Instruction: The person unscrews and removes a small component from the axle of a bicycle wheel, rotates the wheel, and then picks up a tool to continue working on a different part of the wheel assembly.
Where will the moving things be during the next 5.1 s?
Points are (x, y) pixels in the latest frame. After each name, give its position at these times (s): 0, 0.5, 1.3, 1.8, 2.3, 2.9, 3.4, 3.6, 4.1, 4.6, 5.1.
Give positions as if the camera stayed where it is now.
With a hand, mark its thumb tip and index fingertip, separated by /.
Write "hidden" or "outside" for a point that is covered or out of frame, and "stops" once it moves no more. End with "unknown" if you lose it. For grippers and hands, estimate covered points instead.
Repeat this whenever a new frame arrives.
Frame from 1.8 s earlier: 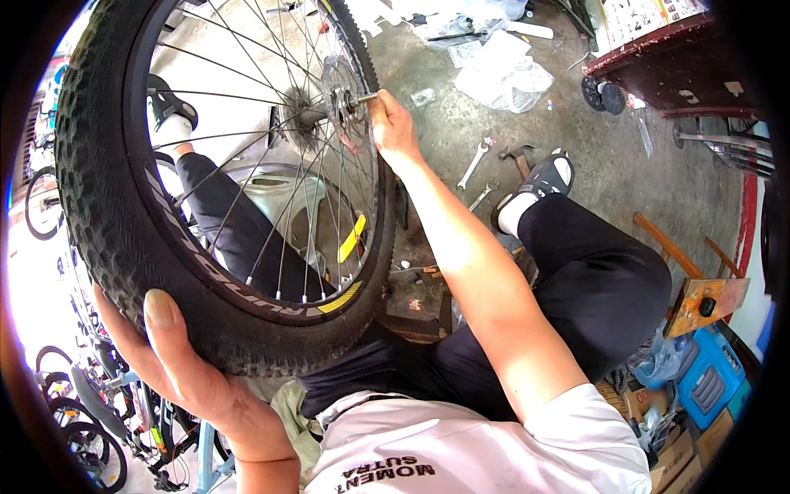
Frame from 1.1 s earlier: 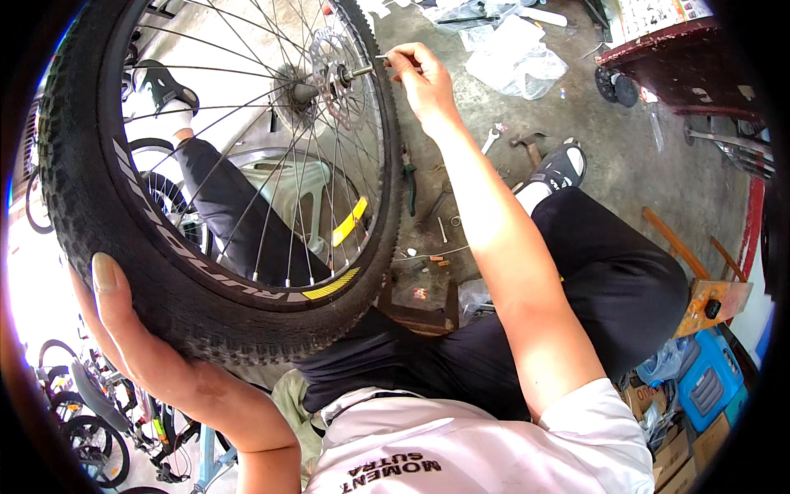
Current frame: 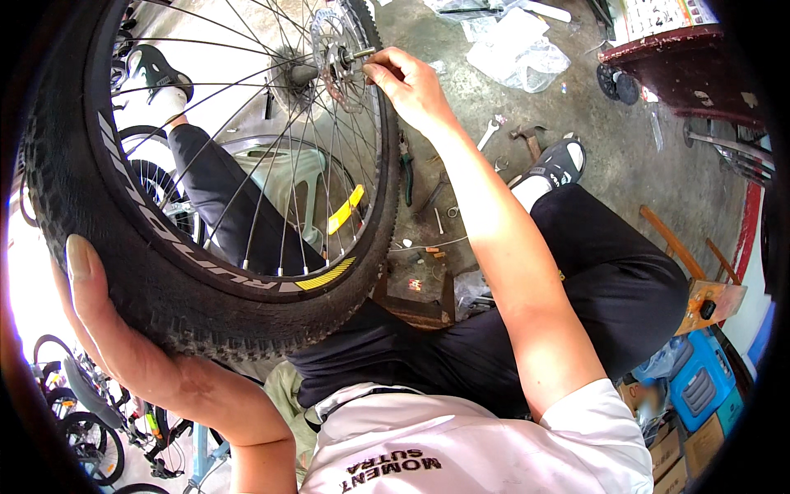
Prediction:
bicycle wheel with knobby black tire: (235, 128) (232, 132) (233, 128) (237, 129) (232, 132) (230, 138) (231, 129) (230, 127) (233, 118) (242, 110) (240, 112)
small thin metal pin: (360, 69) (364, 71) (356, 70) (352, 71) (351, 69) (352, 74) (349, 73) (350, 71) (356, 66) (355, 40) (349, 42)
left hand: (98, 272)/(70, 231) (95, 270)/(70, 229) (78, 237)/(80, 210) (114, 270)/(86, 231) (111, 266)/(82, 234) (96, 255)/(81, 227) (87, 242)/(80, 232) (83, 239)/(74, 225) (81, 246)/(76, 221) (142, 272)/(86, 232) (101, 260)/(79, 227)
right hand: (367, 71)/(369, 65) (372, 71)/(380, 71) (364, 74)/(371, 67) (361, 73)/(366, 67) (362, 71)/(364, 61) (357, 76)/(375, 73) (353, 77)/(368, 76) (362, 71)/(366, 60) (364, 76)/(358, 74) (366, 43)/(361, 41) (358, 40)/(354, 35)

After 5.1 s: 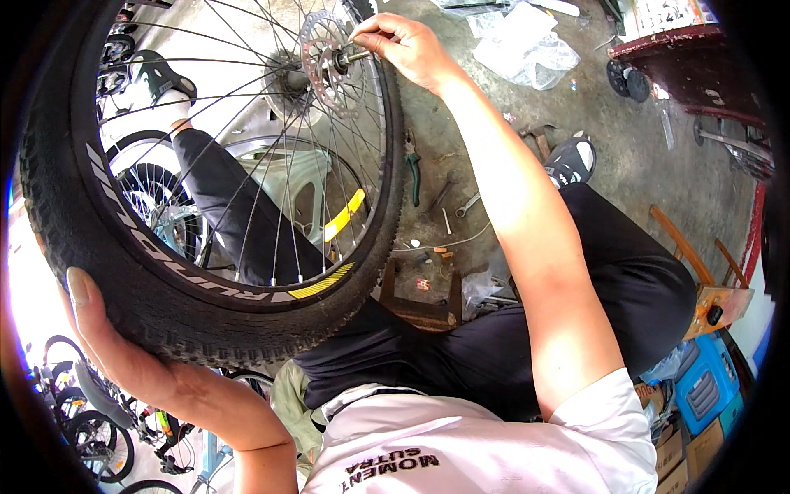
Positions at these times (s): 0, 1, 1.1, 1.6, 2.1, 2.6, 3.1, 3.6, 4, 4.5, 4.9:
bicycle wheel with knobby black tire: (232, 131) (226, 140) (226, 138) (213, 118) (218, 116) (218, 119) (209, 128) (208, 127) (208, 129) (204, 136) (205, 135)
small thin metal pin: (348, 43) (349, 46) (349, 46) (348, 46) (348, 50) (342, 52) (344, 49) (345, 48) (345, 46) (334, 47) (330, 48)
left hand: (106, 290)/(84, 253) (145, 326)/(88, 279) (145, 328)/(86, 279) (103, 317)/(71, 266) (148, 325)/(74, 302) (139, 312)/(70, 298) (82, 296)/(75, 258) (126, 332)/(78, 280) (125, 339)/(76, 280) (133, 350)/(72, 289) (142, 319)/(76, 284)

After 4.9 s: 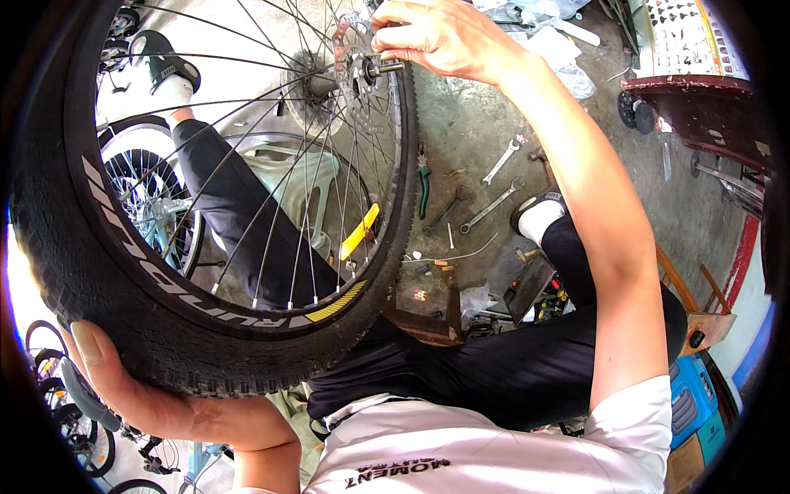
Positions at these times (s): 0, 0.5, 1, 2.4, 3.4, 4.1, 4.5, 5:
bicycle wheel with knobby black tire: (241, 146) (241, 140) (236, 122) (236, 144) (340, 111) (333, 101) (322, 104) (319, 121)
silver axle nut: hidden hidden hidden hidden hidden (672, 327) (682, 308) (715, 317)
left hand: (174, 377)/(76, 325) (169, 387)/(68, 326) (160, 368)/(67, 327) (105, 283)/(97, 258) (76, 73)/(118, 51) (76, 96)/(102, 76) (75, 120)/(98, 89) (72, 157)/(96, 117)
right hand: (388, 51)/(384, 38) (395, 53)/(394, 35) (393, 56)/outside (520, 59)/(526, 65) (745, 219)/(737, 197) (671, 320)/(671, 325) (682, 306)/(682, 309) (720, 322)/(724, 313)

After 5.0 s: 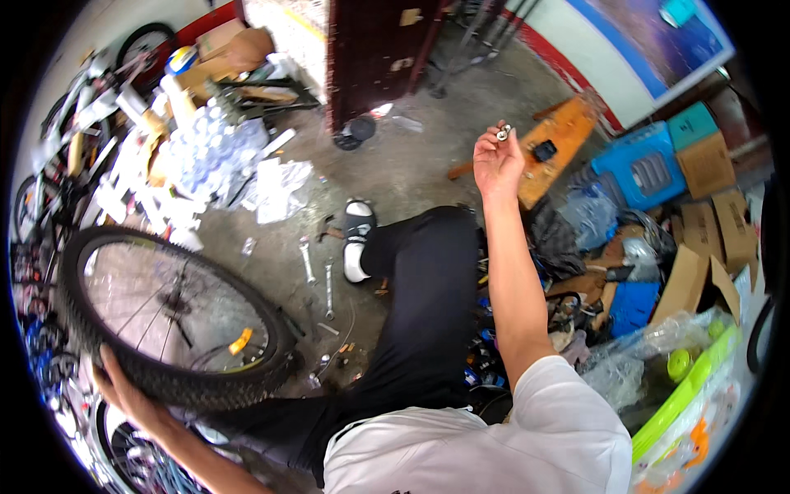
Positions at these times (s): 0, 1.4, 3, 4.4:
silver axle nut: (502, 135) (243, 171) (245, 238) (243, 241)
silver axle nut: (507, 128) (268, 185) hidden hidden
left hand: (100, 348)/(99, 346) (70, 263)/(75, 268) (115, 261)/(88, 233) (117, 255)/(90, 228)
right hand: (511, 128)/(502, 122) (246, 165)/(240, 175) (247, 246)/(242, 236) (242, 242)/(242, 238)

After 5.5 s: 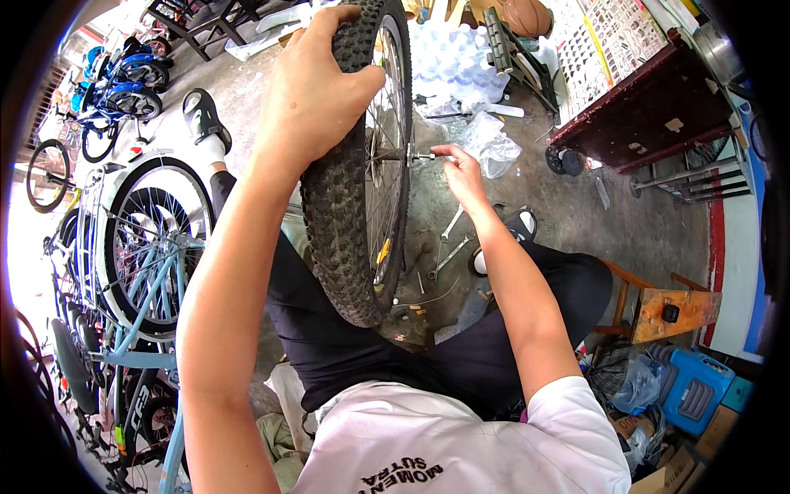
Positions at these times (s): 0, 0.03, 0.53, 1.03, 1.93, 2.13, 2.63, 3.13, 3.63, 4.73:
right hand: (446, 166)/(436, 152) (447, 167)/(436, 154) (448, 169)/(437, 158) (452, 167)/(439, 154) (452, 164)/(440, 151) (453, 160)/(439, 143) (449, 162)/(435, 147) (450, 174)/(434, 164) (450, 160)/(442, 156) (437, 149)/(436, 161)

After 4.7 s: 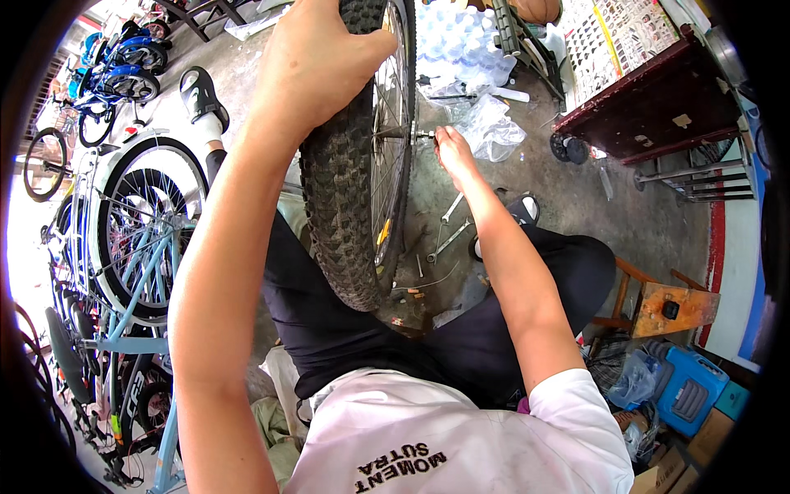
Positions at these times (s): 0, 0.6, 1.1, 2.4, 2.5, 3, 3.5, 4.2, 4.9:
bicycle wheel with knobby black tire: (365, 142) (362, 140) (367, 141) (398, 137) (397, 133) (393, 137) (397, 136) (407, 138) (405, 140)
silver axle nut: hidden hidden hidden (355, 126) (367, 127) (379, 132) stops
left hand: (397, 34)/outside (379, 29)/outside (392, 34)/outside (354, 128)/(356, 127) (364, 129)/(367, 126) (374, 131)/(380, 130) (377, 127)/(378, 132) (377, 121)/(380, 139) (376, 121)/(376, 140)
right hand: (437, 130)/(436, 142) (446, 148)/(432, 142) (464, 144)/(451, 140) outside outside outside/(411, 4) outside/(406, 6) outside/(414, 1) outside

